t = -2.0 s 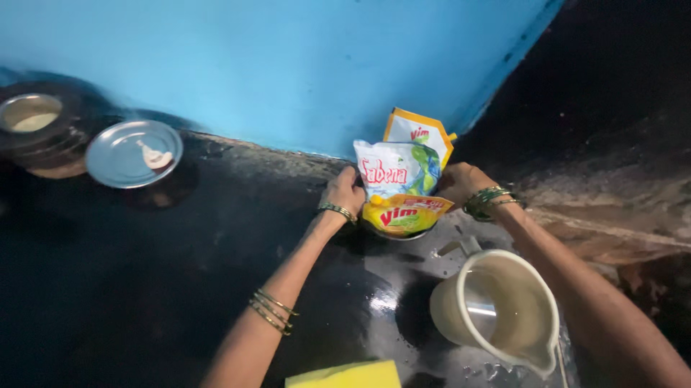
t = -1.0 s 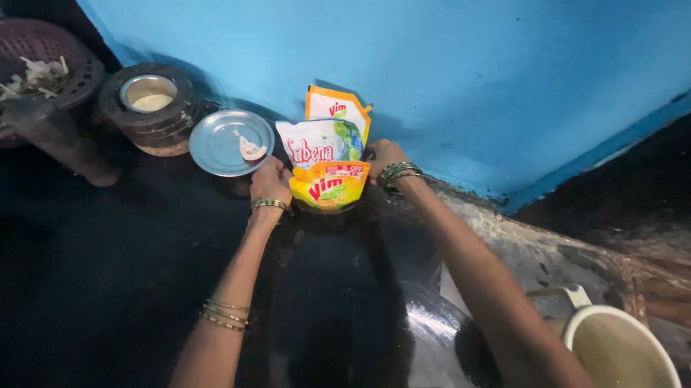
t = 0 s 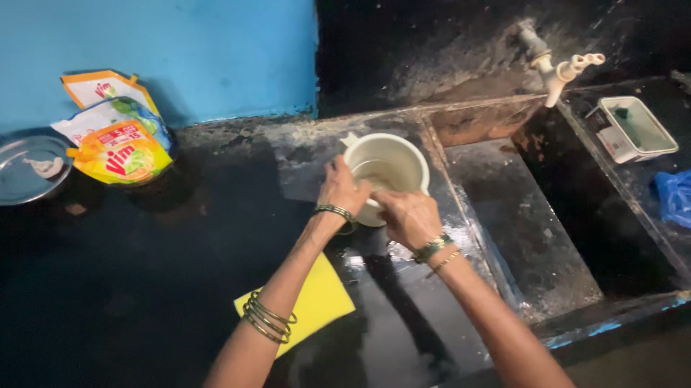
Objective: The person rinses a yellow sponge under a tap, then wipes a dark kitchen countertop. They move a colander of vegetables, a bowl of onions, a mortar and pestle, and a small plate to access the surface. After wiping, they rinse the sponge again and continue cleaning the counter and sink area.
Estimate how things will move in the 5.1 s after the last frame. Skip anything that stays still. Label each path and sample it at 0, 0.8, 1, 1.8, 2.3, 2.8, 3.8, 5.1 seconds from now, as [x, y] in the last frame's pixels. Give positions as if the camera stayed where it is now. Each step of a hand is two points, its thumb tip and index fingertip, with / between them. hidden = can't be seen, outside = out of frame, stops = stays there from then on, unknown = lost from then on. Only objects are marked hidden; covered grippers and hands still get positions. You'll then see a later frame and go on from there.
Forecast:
cream plastic jug: [382, 178] [559, 195] [544, 205] [554, 195] [525, 205] stops
yellow sponge cloth: [302, 302] [302, 302] [302, 302] [302, 302] [329, 304] [276, 223] [343, 140] [427, 215]
left hand: [366, 179]/[344, 159] [521, 190]/[497, 173] [519, 203]/[499, 189] [532, 206]/[526, 189] [317, 285]/[308, 261] [293, 233]/[268, 200] [361, 151]/[348, 126] [407, 215]/[423, 182]
right hand: [384, 214]/[371, 196] [559, 223]/[554, 210] [547, 229]/[545, 221] [548, 213]/[542, 201] [334, 345]/[315, 279] [260, 242]/[246, 214] [333, 156]/[327, 129] [408, 206]/[399, 188]

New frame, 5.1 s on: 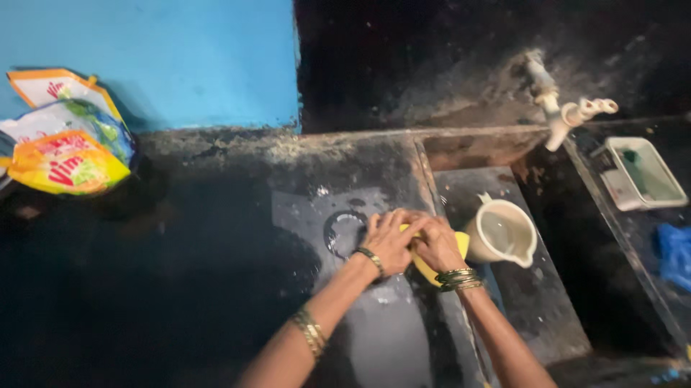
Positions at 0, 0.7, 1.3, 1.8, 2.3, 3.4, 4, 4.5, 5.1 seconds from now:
yellow sponge cloth: [432, 250] [401, 223] [392, 160] [375, 270] [371, 271] [347, 203] outside [415, 273] outside
left hand: [411, 249]/[429, 214] [408, 219]/[403, 197] [390, 157]/[381, 144] [389, 293]/[366, 254] [349, 268]/[334, 228] [350, 222]/[346, 189] outside/[394, 381] [427, 290]/[429, 259] [516, 387]/[527, 356]
right hand: [412, 238]/[403, 218] [404, 255]/[403, 215] [385, 170]/[376, 151] [384, 290]/[362, 266] [394, 241]/[374, 230] [353, 219]/[348, 199] outside [434, 283]/[426, 269] outside/[527, 373]

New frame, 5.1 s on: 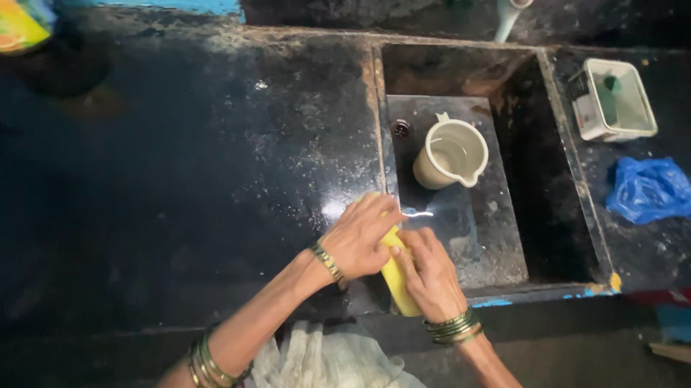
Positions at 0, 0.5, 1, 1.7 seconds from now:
yellow sponge cloth: [395, 261] [420, 220] [408, 231] [397, 181]
left hand: [382, 248]/[396, 222] [414, 223]/[423, 207] [410, 213]/[412, 209] [402, 182]/[412, 160]
right hand: [396, 256]/[397, 240] [413, 236]/[423, 227] [407, 216]/[415, 214] [398, 187]/[400, 175]

